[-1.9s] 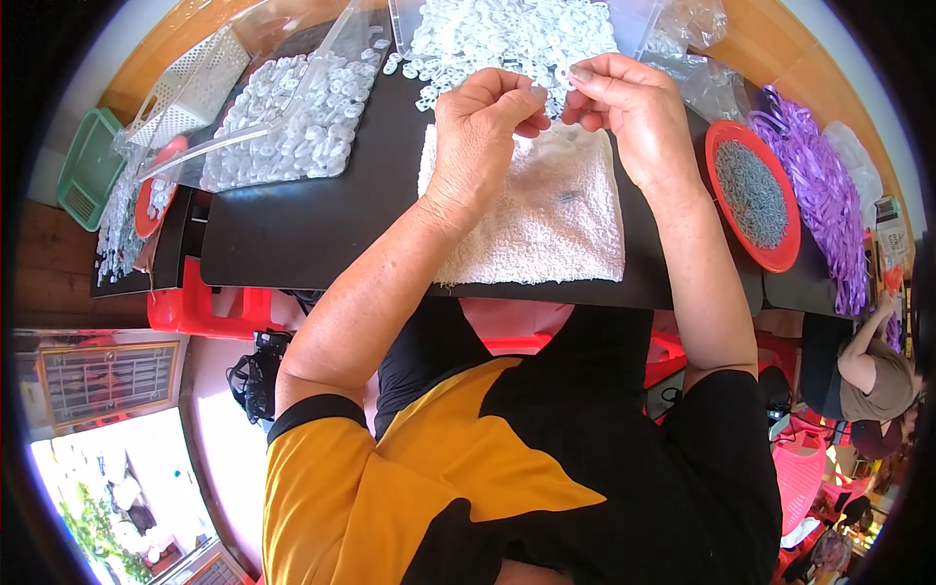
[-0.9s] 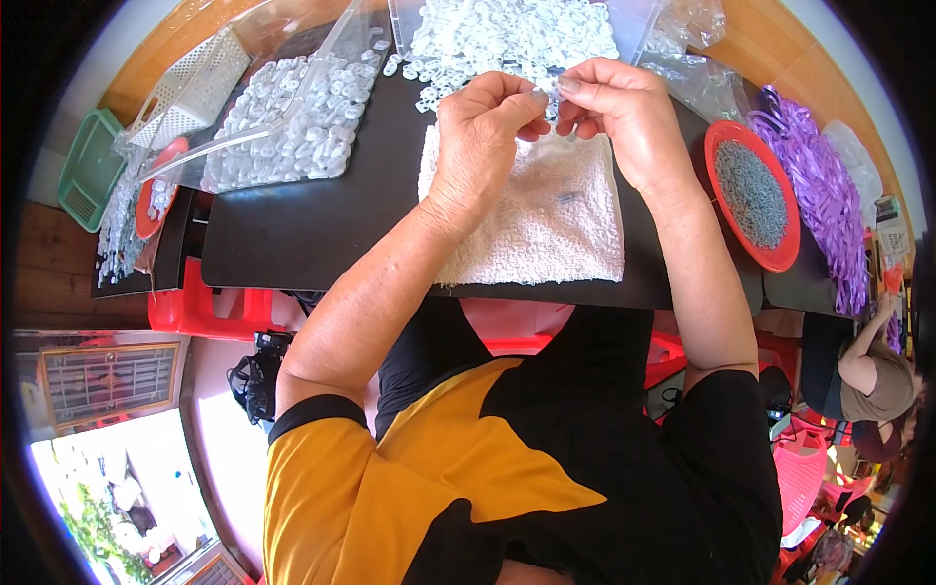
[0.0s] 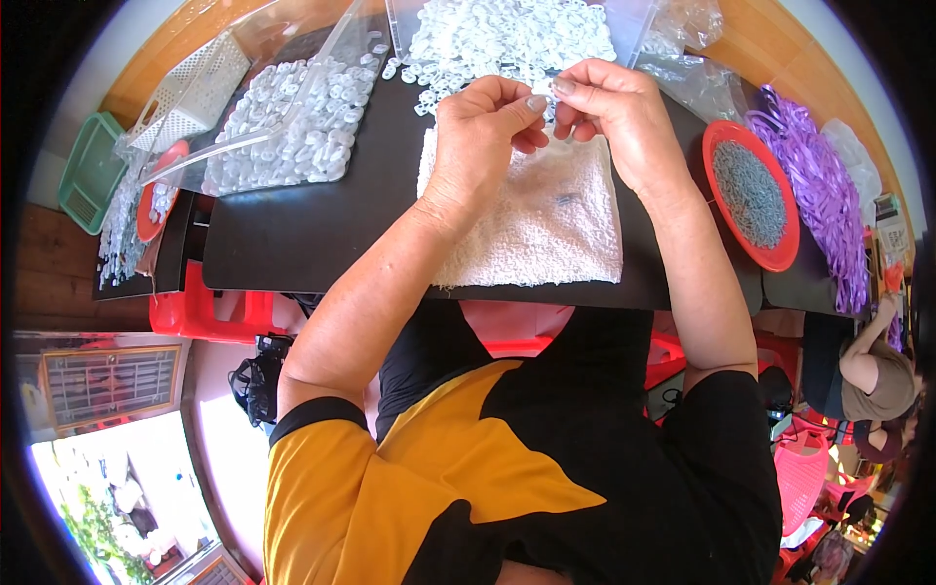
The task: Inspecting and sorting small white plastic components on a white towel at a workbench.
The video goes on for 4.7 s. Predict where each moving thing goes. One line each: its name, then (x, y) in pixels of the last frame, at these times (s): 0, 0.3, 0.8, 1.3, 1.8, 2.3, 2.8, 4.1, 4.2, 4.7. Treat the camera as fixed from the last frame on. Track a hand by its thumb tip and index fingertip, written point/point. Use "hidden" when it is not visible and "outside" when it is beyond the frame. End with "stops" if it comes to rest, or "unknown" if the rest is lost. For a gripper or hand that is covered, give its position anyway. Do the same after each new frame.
left hand: (538, 98)/(539, 105) (533, 98)/(537, 106) (571, 129)/(558, 98) (568, 129)/(553, 103) (566, 129)/(547, 111) (565, 119)/(550, 95) (568, 126)/(554, 97) (556, 126)/(532, 108) stops
right hand: (561, 83)/(551, 94) (555, 86)/(548, 98) (571, 96)/(571, 116) (563, 99)/(564, 127) (559, 105)/(558, 126) (565, 87)/(555, 110) (569, 90)/(567, 114) (554, 99)/(555, 123) stops

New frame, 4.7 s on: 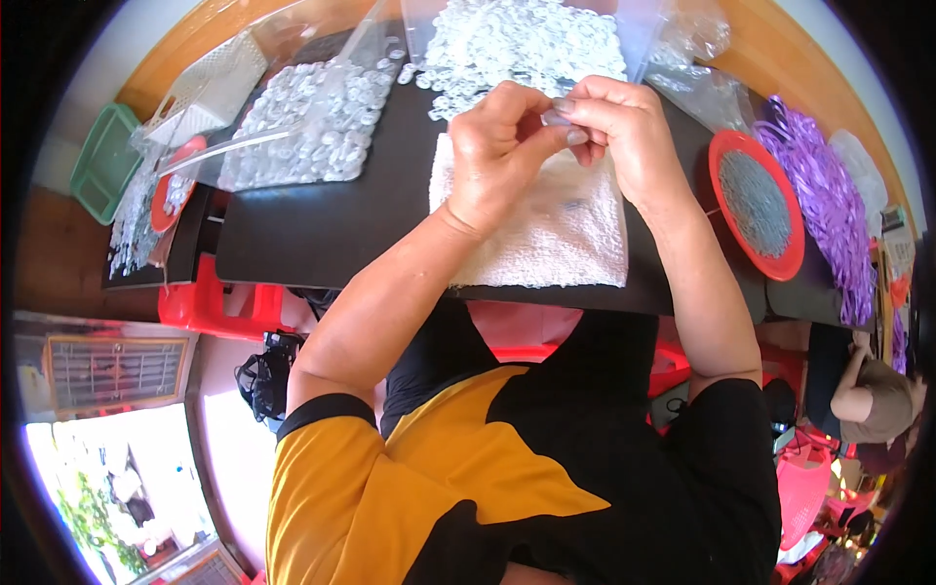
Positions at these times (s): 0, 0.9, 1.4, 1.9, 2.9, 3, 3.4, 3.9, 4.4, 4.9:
left hand: (572, 135)/(551, 114) (468, 85)/(461, 73) (560, 195)/(561, 185) (537, 122)/(542, 130) (522, 113)/(524, 106) (527, 120)/(528, 109) (526, 130)/(523, 117) (516, 120)/(513, 115) (520, 134)/(516, 135) (539, 117)/(546, 104)
right hand: (575, 104)/(575, 126) (606, 68)/(604, 92) (587, 73)/(589, 93) (583, 86)/(586, 102) (549, 123)/(537, 112) (546, 125)/(533, 114) (546, 140)/(538, 131) (548, 129)/(544, 123) (576, 123)/(580, 130) (576, 117)/(577, 125)

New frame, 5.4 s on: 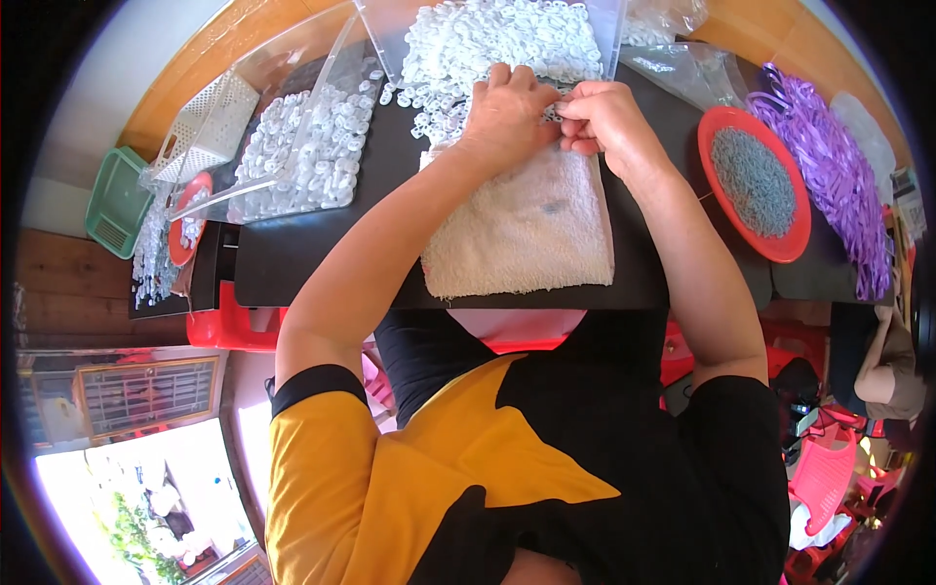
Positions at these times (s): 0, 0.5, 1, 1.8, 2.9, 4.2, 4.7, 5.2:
left hand: (546, 127)/(552, 101) (475, 91)/(481, 74) (464, 132)/(452, 124) (448, 131)/(453, 119) (496, 129)/(495, 133) (499, 135)/(497, 132) (494, 123)/(497, 127) (501, 128)/(503, 134)
right hand: (559, 106)/(562, 115) (550, 110)/(553, 118) (543, 118)/(549, 123) (540, 123)/(547, 127) (527, 116)/(530, 119) (517, 130)/(512, 126) (520, 115)/(519, 119) (509, 127)/(508, 133)

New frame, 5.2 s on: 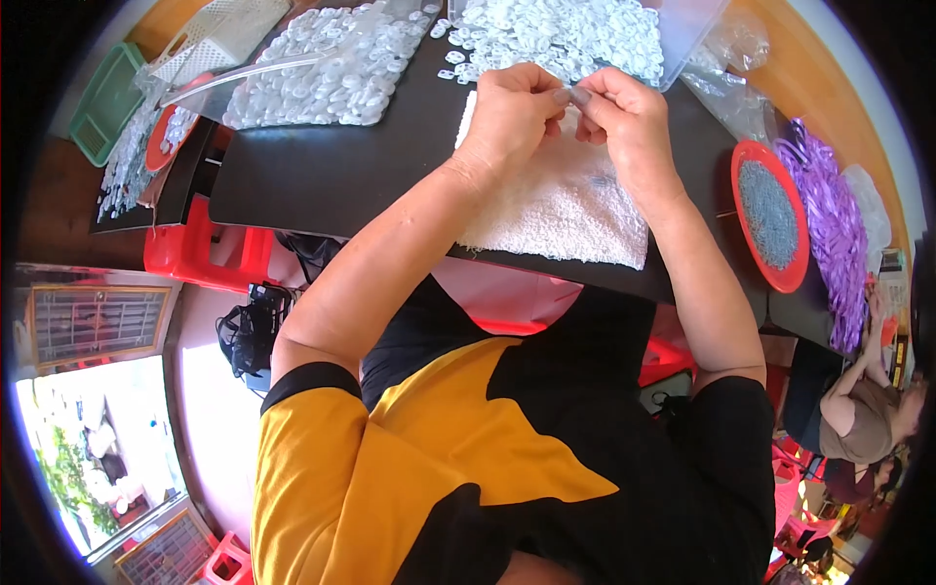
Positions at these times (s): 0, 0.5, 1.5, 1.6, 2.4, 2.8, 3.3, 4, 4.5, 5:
small white oval plastic component: hidden hidden hidden hidden (607, 142) (609, 147) (618, 143) (617, 151) (626, 146) (627, 154)
left hand: (568, 94)/(567, 100) (579, 107)/(575, 114) (582, 106)/(581, 112) (581, 103)/(580, 108) stops
right hand: (579, 95)/(573, 100) (586, 65)/(585, 70) (573, 35)/(573, 31) (576, 38)/(577, 34) (638, 134)/(632, 129) (624, 147)/(620, 139) (631, 146)/(628, 139) (632, 156)/(619, 148) (632, 148)/(636, 141) (645, 159)/(643, 156)

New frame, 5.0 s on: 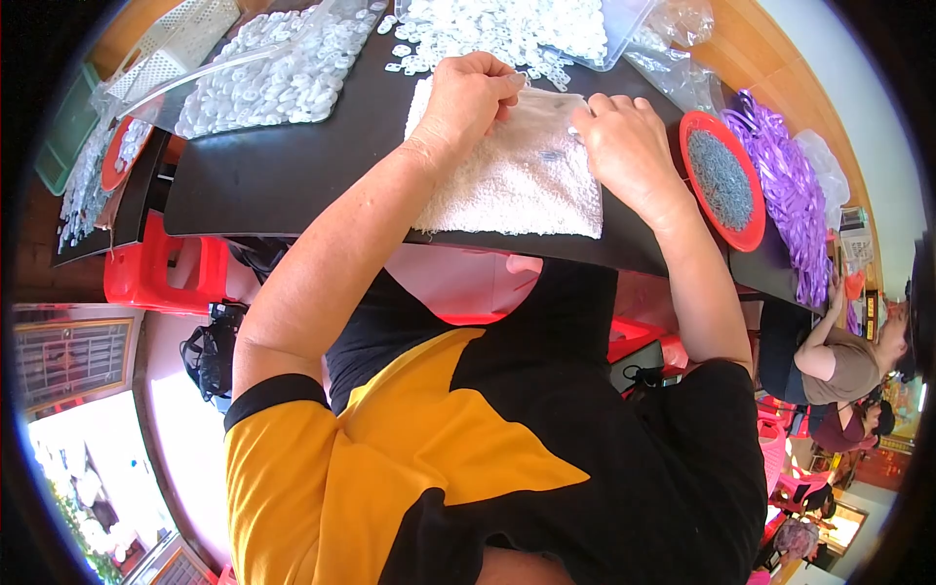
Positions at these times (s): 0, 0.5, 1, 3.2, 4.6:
small white oval plastic component: (573, 130) (556, 71) (547, 68) (554, 69) (537, 76)
right hand: (592, 133)/(590, 130) (562, 63)/(560, 81) (559, 66)/(547, 80) (563, 72)/(556, 83) (546, 76)/(543, 92)

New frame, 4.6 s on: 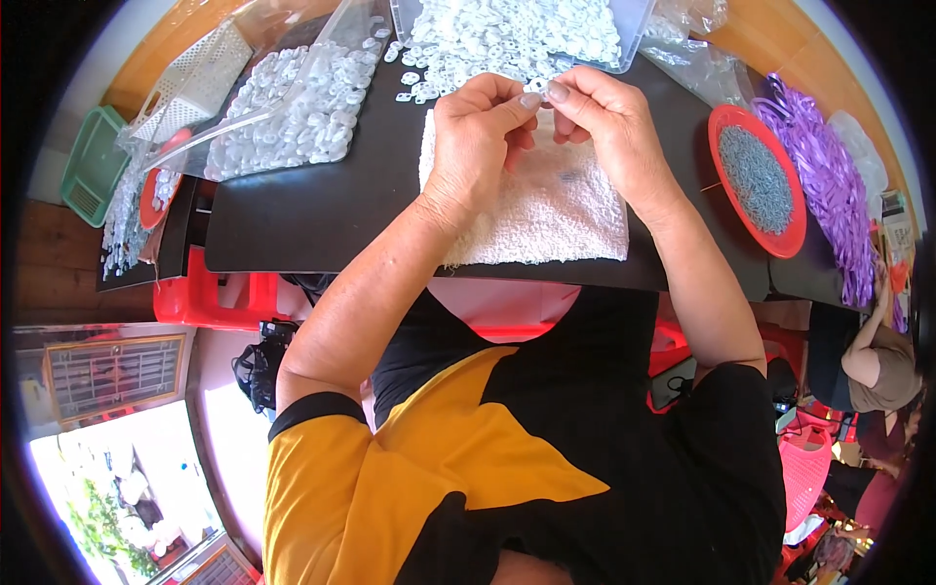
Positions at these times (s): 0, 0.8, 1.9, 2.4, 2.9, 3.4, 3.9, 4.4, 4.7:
small white oval plastic component: (543, 92) (547, 113) (548, 116) (560, 111) (546, 108) hidden hidden hidden hidden
left hand: (534, 97)/(532, 106) (564, 130)/(548, 102) (574, 136)/(553, 111) (567, 133)/(558, 102) (560, 127)/(542, 99) (273, 6)/outside (575, 117)/(570, 108) (563, 116)/(558, 108) (559, 100)/(553, 102)
right hand: (551, 92)/(552, 108) (564, 98)/(554, 124) (566, 103)/(559, 127) (576, 94)/(570, 113) (573, 86)/(561, 107) (622, 54)/(604, 76) (626, 53)/(615, 75) (632, 49)/(613, 69) (594, 75)/(589, 90)

